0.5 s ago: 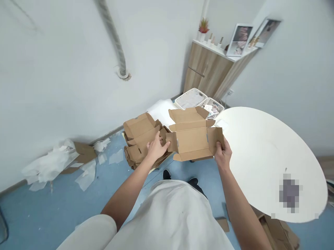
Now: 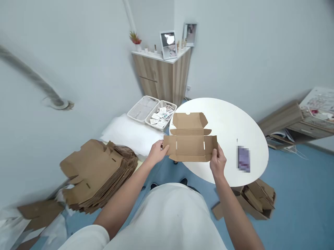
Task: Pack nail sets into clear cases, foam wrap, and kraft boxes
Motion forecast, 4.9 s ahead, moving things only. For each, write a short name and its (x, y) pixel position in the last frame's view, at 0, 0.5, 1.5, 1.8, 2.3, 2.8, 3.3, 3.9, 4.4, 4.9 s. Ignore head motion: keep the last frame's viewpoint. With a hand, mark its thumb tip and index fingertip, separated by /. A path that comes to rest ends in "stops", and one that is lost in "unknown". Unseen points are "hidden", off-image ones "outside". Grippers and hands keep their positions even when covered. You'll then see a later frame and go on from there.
kraft cardboard mailer box: (190, 141) (208, 154) (206, 146) (207, 145) (207, 145) (208, 144) (206, 145) (202, 149) (199, 147) (198, 148)
left hand: (168, 146)/(167, 146) (188, 153)/(191, 153) (193, 155)/(195, 148) (194, 158)/(198, 154) (195, 154)/(200, 150) (198, 152)/(202, 139) (197, 151)/(203, 142) (189, 159)/(195, 143) (184, 149)/(183, 145) (184, 149)/(184, 144)
right hand: (215, 150)/(216, 142) (230, 166)/(228, 160) (221, 162)/(228, 159) (224, 156)/(231, 153) (223, 141)/(224, 140) (223, 143)/(222, 140) (220, 148)/(221, 145) (203, 165)/(207, 150) (200, 163)/(205, 149) (199, 165)/(205, 148)

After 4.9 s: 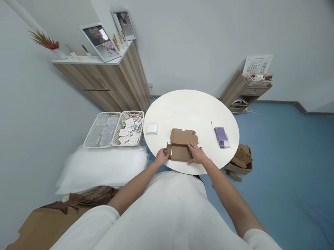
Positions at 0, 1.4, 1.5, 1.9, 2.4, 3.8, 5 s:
kraft cardboard mailer box: (182, 147) (181, 150) (181, 150) (181, 149) (184, 147) (193, 146) (192, 135)
left hand: (168, 155)/(167, 150) (173, 157)/(168, 146) (174, 162)/(170, 144) (175, 164)/(174, 144) (179, 163)/(175, 144) (186, 162)/(180, 149) (185, 153)/(178, 142)
right hand: (188, 163)/(187, 144) (189, 168)/(186, 148) (189, 168)/(186, 148) (190, 164)/(189, 146) (202, 154)/(205, 152) (202, 156)/(203, 152) (200, 148)/(202, 141)

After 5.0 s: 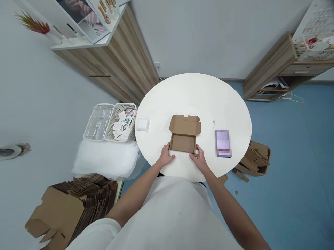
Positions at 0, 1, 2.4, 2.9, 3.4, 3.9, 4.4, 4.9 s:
white foam-wrapped nail case: (142, 124) (142, 125) (159, 144) (179, 141) (181, 148) stops
left hand: (173, 155)/(170, 142) (142, 132)/(138, 125) (152, 144)/(154, 140) unknown
right hand: (191, 154)/(197, 145) (143, 139)/(148, 134) (161, 148)/(164, 145) (180, 152)/(184, 143) (184, 157)/(185, 148) (187, 155)/(186, 149) (209, 136)/(203, 135) (204, 128)/(196, 127)

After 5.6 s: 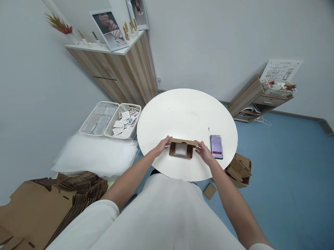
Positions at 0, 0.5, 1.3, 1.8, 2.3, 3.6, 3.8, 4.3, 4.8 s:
left hand: (168, 136)/(173, 137) (171, 145)/(173, 145) (169, 160)/(173, 153) (169, 166)/(171, 152) (171, 152)/(170, 143) (175, 143)/(173, 146) (173, 141)/(173, 146) (172, 141)/(171, 146) (171, 144)/(171, 148)
right hand: (202, 142)/(194, 141) (195, 150)/(192, 148) (188, 165)/(189, 157) (188, 169)/(189, 158) (194, 154)/(194, 147) (197, 142)/(194, 149) (196, 144)/(193, 145) (195, 147)/(193, 146) (195, 149)/(192, 147)

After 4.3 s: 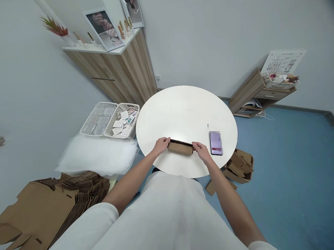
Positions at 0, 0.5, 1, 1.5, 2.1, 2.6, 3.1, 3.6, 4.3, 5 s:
kraft cardboard mailer box: (181, 148) (180, 149) (180, 150) (180, 151) (179, 151) (178, 151) (176, 159) (177, 161) (236, 184) (266, 164)
left hand: (170, 138)/(170, 144) (169, 142)/(169, 146) (170, 143)/(169, 147) (170, 144)/(169, 146) (168, 153)/(168, 147) (167, 158)/(166, 152) (166, 164)/(165, 154) (168, 160)/(167, 152) (238, 181)/(230, 170) (251, 183)/(244, 176)
right hand: (194, 144)/(191, 143) (193, 146)/(191, 144) (193, 146)/(191, 145) (194, 147)/(191, 145) (191, 152)/(191, 146) (186, 160)/(187, 154) (182, 170)/(186, 163) (184, 168)/(189, 161) (250, 193)/(252, 190) (259, 190)/(263, 187)

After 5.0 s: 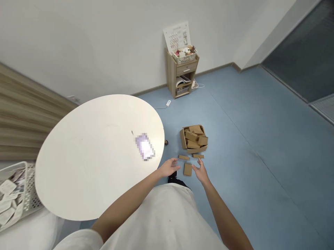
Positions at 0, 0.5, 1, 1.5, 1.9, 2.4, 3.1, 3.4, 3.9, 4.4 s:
white press-on nail set card: hidden hidden hidden hidden hidden (19, 209) (9, 214) outside (38, 209) (62, 209)
left hand: (180, 167)/(178, 161) (113, 194)/(116, 185) outside/(58, 244) outside outside (20, 216)/(18, 217) (3, 218)/(8, 214) outside (25, 226)/(29, 214) (48, 220)/(57, 213)
right hand: (193, 165)/(198, 157) (143, 173)/(145, 164) (65, 234)/(72, 224) (45, 221)/(52, 214) (22, 219)/(26, 213) (24, 211)/(24, 209) (12, 212)/(9, 206) outside/(9, 201) (33, 212)/(49, 195) (63, 203)/(72, 194)

